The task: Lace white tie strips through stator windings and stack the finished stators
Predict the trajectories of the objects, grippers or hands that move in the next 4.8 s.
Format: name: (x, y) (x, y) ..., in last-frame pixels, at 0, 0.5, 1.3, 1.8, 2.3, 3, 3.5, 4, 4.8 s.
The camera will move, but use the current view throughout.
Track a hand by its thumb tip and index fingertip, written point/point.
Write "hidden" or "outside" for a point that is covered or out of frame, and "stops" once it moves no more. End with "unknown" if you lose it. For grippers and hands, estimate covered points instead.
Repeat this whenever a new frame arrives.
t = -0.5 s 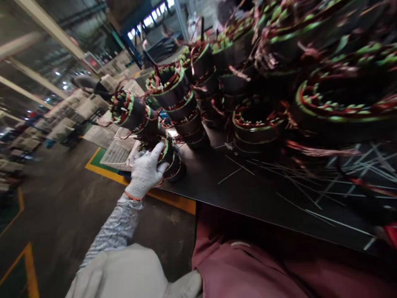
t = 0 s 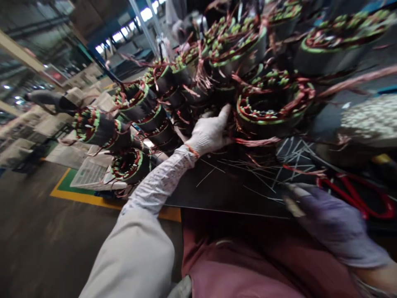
copper-wound stator: (216, 114) (226, 141) (246, 192) (249, 189) (253, 188) (256, 188) (254, 187) stops
white tie strip: hidden hidden hidden hidden (300, 198) (268, 226) (262, 203) (267, 210) (267, 210)
right hand: (291, 192)/(285, 182) (261, 197)/(260, 184) (386, 173)/(387, 160) unknown

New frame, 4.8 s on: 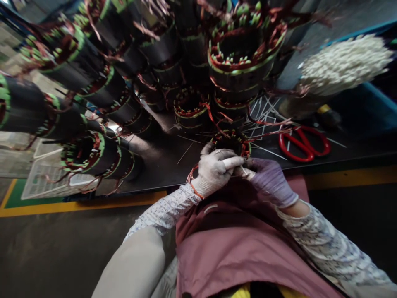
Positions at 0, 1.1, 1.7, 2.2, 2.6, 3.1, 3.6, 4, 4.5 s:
copper-wound stator: (230, 149) (225, 147) (235, 146) (239, 148) (237, 147) (238, 149) (236, 145) stops
white tie strip: (243, 170) (297, 151) stops
white tie strip: hidden hidden hidden (393, 99) (254, 184) (242, 165) (243, 169) stops
left hand: (235, 162)/(243, 161) (217, 164)/(223, 159) (225, 158)/(231, 155) (231, 163)/(239, 151) (234, 162)/(240, 153) (237, 160)/(237, 146) (237, 162)/(246, 158) stops
right hand: (233, 166)/(235, 169) (332, 92)/(354, 81) (344, 70)/(335, 72) outside (272, 221)/(269, 216) (244, 171)/(245, 167) (238, 170)/(241, 174) (239, 170)/(242, 174) (245, 175)/(247, 177)

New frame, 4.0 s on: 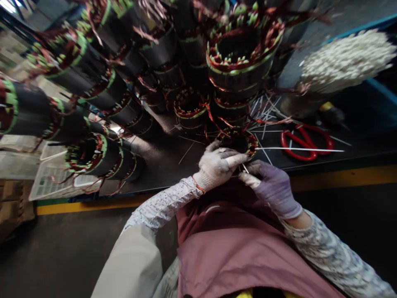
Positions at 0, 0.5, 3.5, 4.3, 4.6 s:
white tie strip: (245, 169) (244, 168) (269, 157) (253, 177) (253, 162)
left hand: (239, 161)/(247, 157) (240, 160)/(246, 157) (230, 161)/(243, 153) (237, 164)/(245, 146) (238, 160)/(242, 145)
right hand: (240, 169)/(243, 173) (245, 174)/(247, 176) (283, 205)/(282, 202) (269, 202)/(265, 199) (248, 171)/(248, 168)

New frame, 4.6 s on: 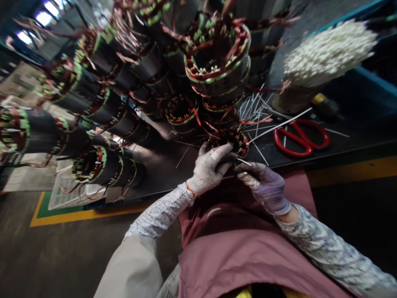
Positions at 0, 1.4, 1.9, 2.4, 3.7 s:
copper-wound stator: (230, 147) (229, 145) (224, 146) (225, 156) (217, 157)
red-handled scissors: (298, 137) (298, 137) (298, 137) (301, 164) (272, 161)
white tie strip: (243, 161) (238, 167) (244, 176) (244, 176) hidden
left hand: (229, 160)/(232, 146) (232, 167)/(230, 143) (212, 168)/(203, 143) (225, 173)/(228, 161) (233, 166)/(242, 150)
right hand: (239, 171)/(239, 168) (258, 183)/(256, 191) unknown

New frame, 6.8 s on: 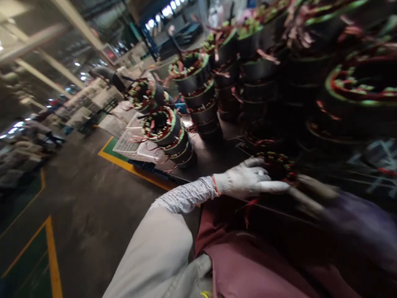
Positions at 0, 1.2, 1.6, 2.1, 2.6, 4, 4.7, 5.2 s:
white tie strip: hidden hidden hidden hidden (338, 209) (280, 211) (284, 207) (280, 197)
left hand: (259, 185)/(281, 185) (271, 192)/(269, 182) (268, 192)/(264, 185) (262, 189)/(268, 184) (253, 188)/(255, 182) (259, 191)/(271, 174) (269, 192)/(279, 174) (274, 191)/(283, 177)
right hand: (315, 200)/(284, 190) outside unknown

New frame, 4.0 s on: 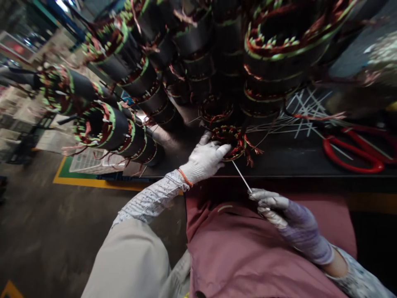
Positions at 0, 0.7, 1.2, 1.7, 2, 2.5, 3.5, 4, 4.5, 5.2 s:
copper-wound stator: (228, 143) (230, 144) (229, 145) (228, 146) (232, 147) (234, 148) (235, 143) (237, 143) (240, 145) (242, 142)
white tie strip: (242, 177) (244, 172) (238, 165) (241, 164) (246, 166) (308, 147) stops
white tie strip: hidden hidden hidden hidden hidden hidden hidden hidden (261, 175) (252, 178)
left hand: (224, 165)/(230, 147) (231, 164)/(235, 145) (234, 161)/(237, 146) (235, 161)/(242, 158) (235, 165)/(237, 143) (223, 167)/(224, 146) (219, 157)/(230, 150) (239, 159)/(246, 152) (236, 162)/(243, 155) (242, 162)/(247, 145)
right hand: (262, 206)/(258, 203) (257, 188)/(256, 184) (241, 173)/(241, 173) (237, 161)/(240, 160) (250, 176)/(250, 179) (260, 144)/(253, 136) (245, 164)/(231, 161) outside (283, 217)/(276, 211) (268, 206)/(264, 200)

